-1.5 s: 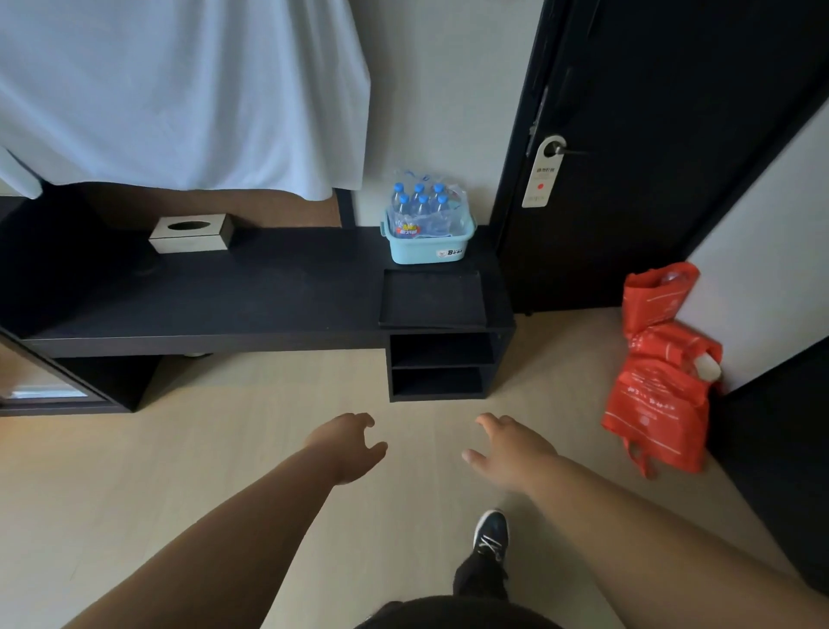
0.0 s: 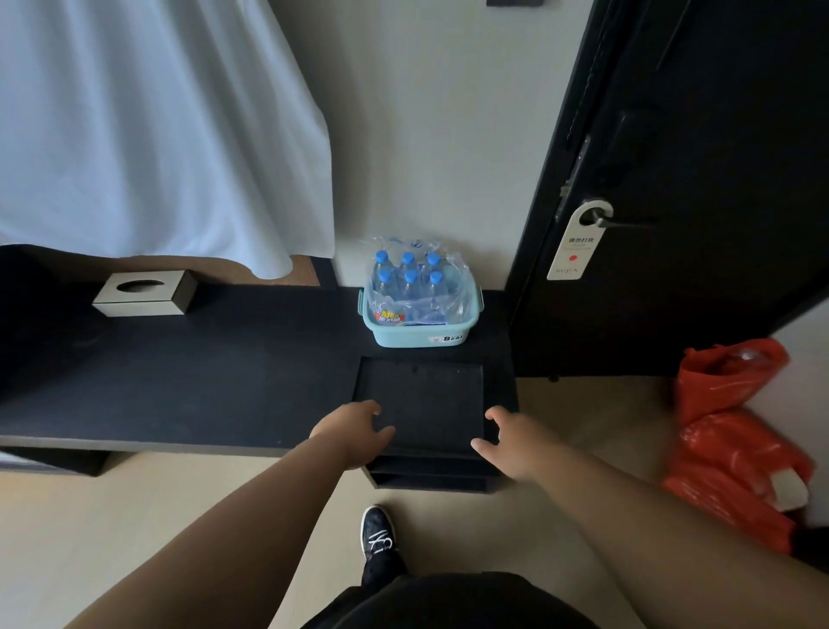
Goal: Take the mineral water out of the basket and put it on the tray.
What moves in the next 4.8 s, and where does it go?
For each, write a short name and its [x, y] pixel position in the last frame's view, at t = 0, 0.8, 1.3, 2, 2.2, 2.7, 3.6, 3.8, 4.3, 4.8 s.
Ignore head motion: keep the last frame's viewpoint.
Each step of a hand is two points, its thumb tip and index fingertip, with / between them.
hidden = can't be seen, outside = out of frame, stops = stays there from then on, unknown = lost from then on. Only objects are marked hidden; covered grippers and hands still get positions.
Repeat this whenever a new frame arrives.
blue-capped water bottle: [386, 297] [386, 297] [386, 297] [386, 297] [386, 298] [386, 283] [385, 288] [379, 329] [370, 376] [364, 388]
blue-capped water bottle: [411, 297] [411, 297] [411, 297] [411, 297] [410, 299] [411, 287] [414, 284] [410, 326] [395, 382] [389, 391]
left hand: [393, 426]/[377, 408] [365, 334]/[359, 328] [379, 295]/[371, 297] [383, 275]/[383, 267] [386, 278]/[386, 273] [384, 269]/[385, 268] [387, 262]/[379, 264] [387, 300]/[378, 300] [380, 347]/[373, 347] [382, 347]/[369, 354]
right hand: [473, 436]/[490, 409] [424, 347]/[442, 335] [428, 304]/[440, 300] [409, 278]/[418, 270] [405, 284]/[411, 275] [408, 271]/[412, 267] [406, 254]/[418, 255] [397, 294]/[407, 294] [395, 351]/[397, 353] [389, 347]/[398, 362]

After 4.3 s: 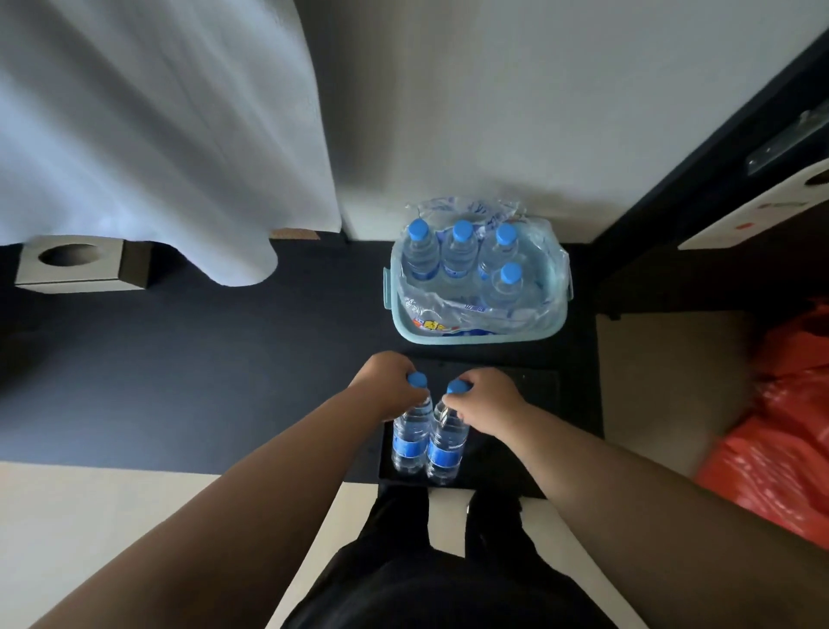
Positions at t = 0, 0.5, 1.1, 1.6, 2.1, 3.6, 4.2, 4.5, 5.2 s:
blue-capped water bottle: [448, 441] [435, 424] [433, 429] [437, 435] stops
blue-capped water bottle: [420, 254] [420, 254] [420, 254] [420, 254] [420, 249] [466, 277] [485, 396] [479, 423] [466, 437]
blue-capped water bottle: [459, 253] [459, 253] [459, 253] [459, 253] [458, 251] [518, 284] [530, 400] [518, 432] [503, 441]
left hand: [425, 395]/[414, 390] [421, 362]/[403, 369] [409, 370]/[393, 381] [404, 326]/[384, 333] [417, 251]/[408, 226] [482, 238]/[475, 218] [505, 360]/[494, 353] [496, 389]/[488, 383] [480, 374]/[462, 373]
right hand: [447, 400]/[450, 400] [431, 360]/[445, 383] [437, 370]/[450, 390] [441, 346]/[458, 340] [452, 267]/[472, 243] [528, 235]/[548, 237] [533, 366]/[544, 364] [518, 398]/[526, 398] [495, 375]/[508, 392]

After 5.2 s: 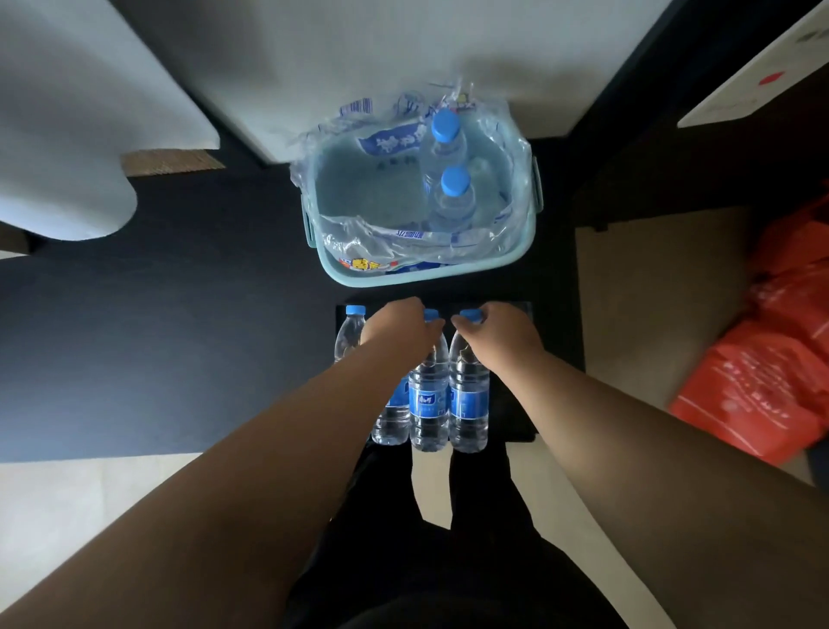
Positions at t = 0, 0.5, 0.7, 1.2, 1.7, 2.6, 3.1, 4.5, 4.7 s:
blue-capped water bottle: [443, 156] [443, 156] [443, 156] [443, 156] [443, 156] [410, 184] [374, 151] [458, 401] [457, 392]
blue-capped water bottle: [452, 204] [452, 204] [452, 204] [452, 204] [452, 204] [452, 215] [456, 159] [520, 402] [515, 393]
left hand: [436, 315]/[417, 316] [427, 334]/[415, 338] [426, 331]/[410, 327] [393, 242]/[387, 228] [410, 159]/[416, 115] [411, 165]/[403, 147] [377, 93]/[360, 65] [468, 347]/[448, 343] [468, 330]/[444, 334]
right hand: [454, 314]/[471, 333] [463, 339]/[475, 340] [464, 336]/[479, 335] [460, 247]/[481, 226] [457, 190]/[477, 160] [448, 197]/[460, 185] [456, 117]/[483, 106] [514, 333]/[535, 339] [513, 319]/[536, 319]

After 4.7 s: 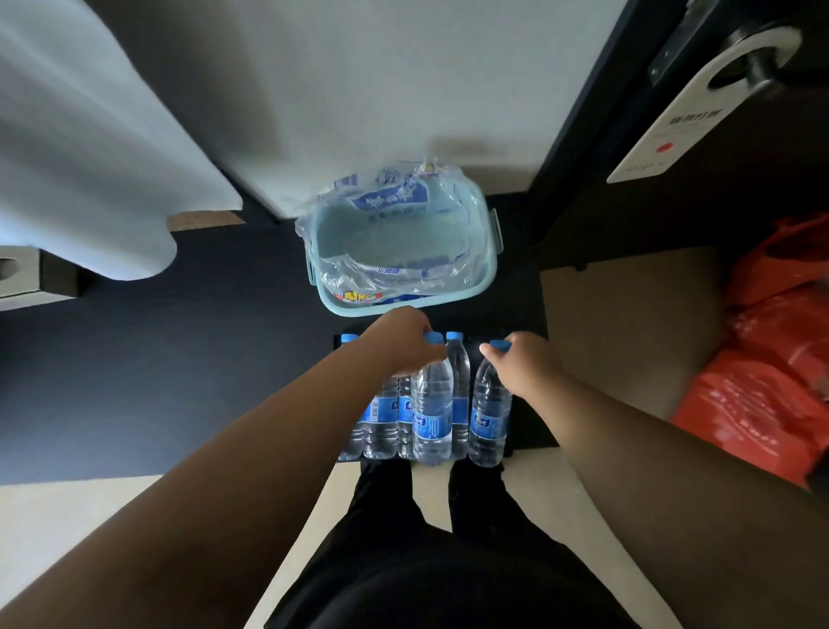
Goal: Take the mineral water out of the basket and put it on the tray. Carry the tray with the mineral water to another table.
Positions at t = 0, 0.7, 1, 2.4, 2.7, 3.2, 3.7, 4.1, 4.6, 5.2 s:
black tray: [421, 396] [421, 396] [421, 396] [421, 396] [422, 397] [421, 398] [412, 390] [390, 385] [366, 387] [331, 459]
blue-capped water bottle: [352, 428] [352, 428] [352, 428] [352, 428] [339, 378] [338, 379] [315, 379] [251, 392] [173, 436] outside
blue-capped water bottle: [382, 406] [382, 406] [382, 406] [382, 406] [381, 397] [381, 399] [370, 392] [335, 387] [298, 395] [261, 508]
blue-capped water bottle: [407, 401] [407, 401] [407, 401] [407, 401] [406, 395] [407, 395] [397, 390] [361, 387] [325, 403] [286, 517]
blue-capped water bottle: [459, 398] [459, 398] [459, 398] [459, 398] [462, 397] [463, 397] [460, 391] [436, 382] [417, 389] [374, 451]
blue-capped water bottle: [433, 403] [436, 400] [436, 399] [436, 399] [437, 398] [439, 402] [433, 396] [406, 384] [382, 385] [334, 465]
blue-capped water bottle: [490, 409] [491, 400] [492, 395] [492, 395] [491, 388] [493, 394] [492, 387] [474, 375] [460, 379] [415, 419]
left hand: [439, 347]/[419, 351] [437, 331]/[418, 335] [424, 344]/[411, 349] [373, 388]/[334, 398] [376, 384]/[328, 396] [373, 378]/[332, 392] [358, 368]/[313, 382] [322, 369]/[293, 384] [284, 371]/[249, 391] [226, 497]/[227, 529]
right hand: [482, 341]/[505, 343] [481, 337]/[492, 354] [487, 356]/[501, 369] [468, 381]/[504, 388] [464, 369]/[502, 391] [471, 365]/[500, 383] [463, 358]/[507, 372] [440, 346]/[482, 352] [418, 349]/[471, 346] [371, 405]/[413, 385]

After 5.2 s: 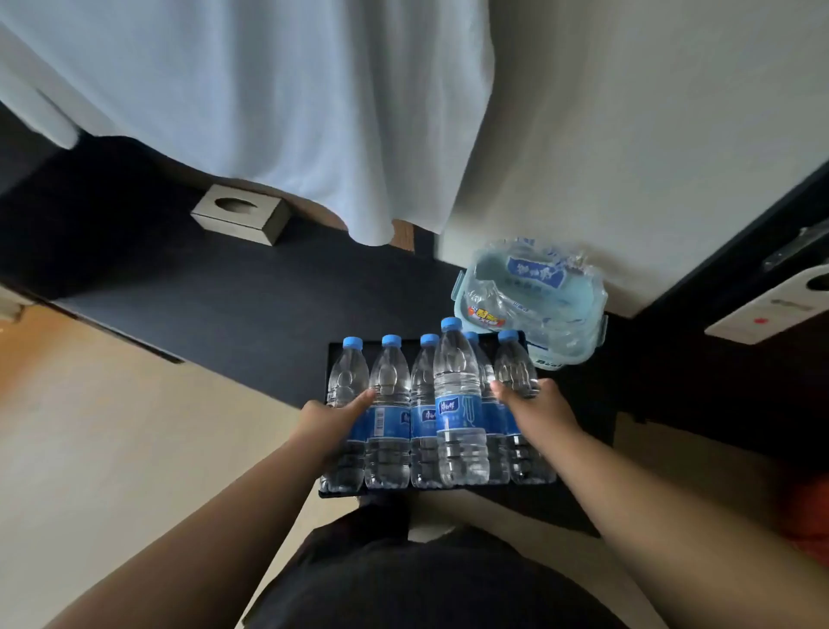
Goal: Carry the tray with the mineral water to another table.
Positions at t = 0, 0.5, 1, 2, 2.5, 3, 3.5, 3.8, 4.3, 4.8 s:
black tray: [434, 416] [319, 434] [126, 489] outside outside outside outside outside outside outside
blue-capped water bottle: [346, 412] [228, 469] [35, 559] outside outside outside outside outside outside outside
blue-capped water bottle: [389, 414] [271, 453] [78, 525] outside outside outside outside outside outside outside
blue-capped water bottle: [425, 414] [302, 438] [97, 499] outside outside outside outside outside outside outside
blue-capped water bottle: [490, 410] [356, 410] [134, 454] outside outside outside outside outside outside outside
blue-capped water bottle: [459, 405] [330, 416] [119, 466] outside outside outside outside outside outside outside
blue-capped water bottle: [521, 407] [394, 391] [193, 420] outside outside outside outside outside outside outside
left hand: [378, 389]/[342, 426] [243, 437]/[234, 485] [16, 522]/[31, 573] outside outside outside outside outside outside outside
right hand: [493, 382]/[520, 390] [363, 379]/[394, 376] [159, 416]/[219, 391] outside outside outside outside outside outside outside

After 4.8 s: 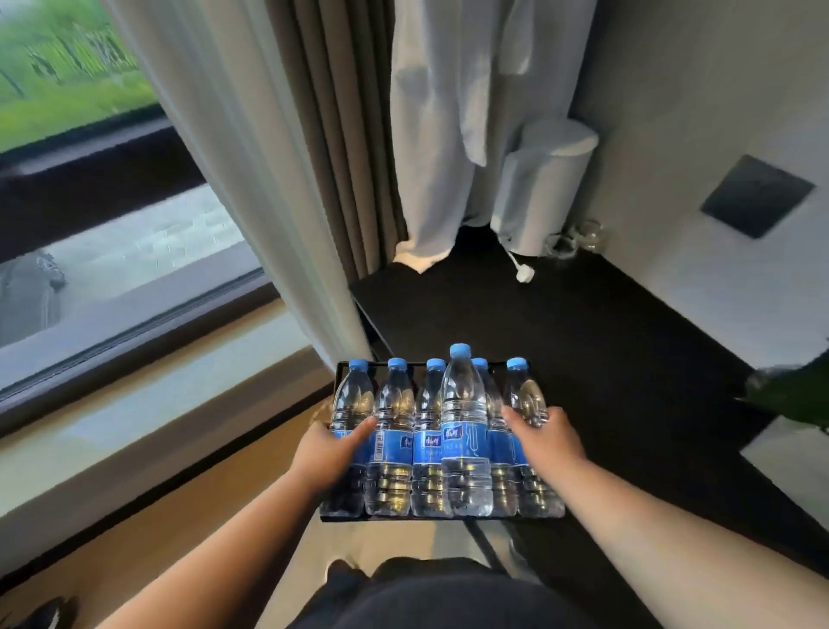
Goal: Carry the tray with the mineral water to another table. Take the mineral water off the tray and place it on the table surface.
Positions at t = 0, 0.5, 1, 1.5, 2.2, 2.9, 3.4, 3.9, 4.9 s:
black tray: [438, 442] [499, 420] [506, 416] [509, 424] [502, 420] stops
blue-capped water bottle: [351, 434] [438, 362] [466, 338] [466, 343] [462, 346] [457, 348] [464, 330] [507, 282] [601, 246]
blue-capped water bottle: [392, 438] [466, 384] [485, 368] [484, 373] [483, 373] [480, 375] [491, 354] [542, 292] [633, 254]
blue-capped water bottle: [429, 440] [495, 398] [504, 382] stops
blue-capped water bottle: [496, 440] [552, 458] [550, 465] [551, 472] [547, 471] stops
blue-capped water bottle: [465, 432] [528, 410] [530, 400] [527, 404] [524, 392] stops
blue-capped water bottle: [530, 437] [585, 477] [574, 492] [575, 501] [567, 507] stops
left hand: [379, 419]/[358, 435] [463, 360]/[442, 363] [487, 342]/[467, 348] [485, 344]/[460, 330] [517, 319]/[492, 319] [522, 318]/[506, 318] [528, 292]/[498, 298] [560, 245]/[530, 251] [633, 243]/[631, 230]
right hand: [503, 405]/[534, 416] [577, 428]/[596, 461] [577, 439]/[581, 468] [581, 456]/[584, 492] [567, 355]/[605, 368] [525, 327]/[536, 355] [535, 298]/[546, 325] [572, 259]/[587, 278] [654, 242]/[671, 247]

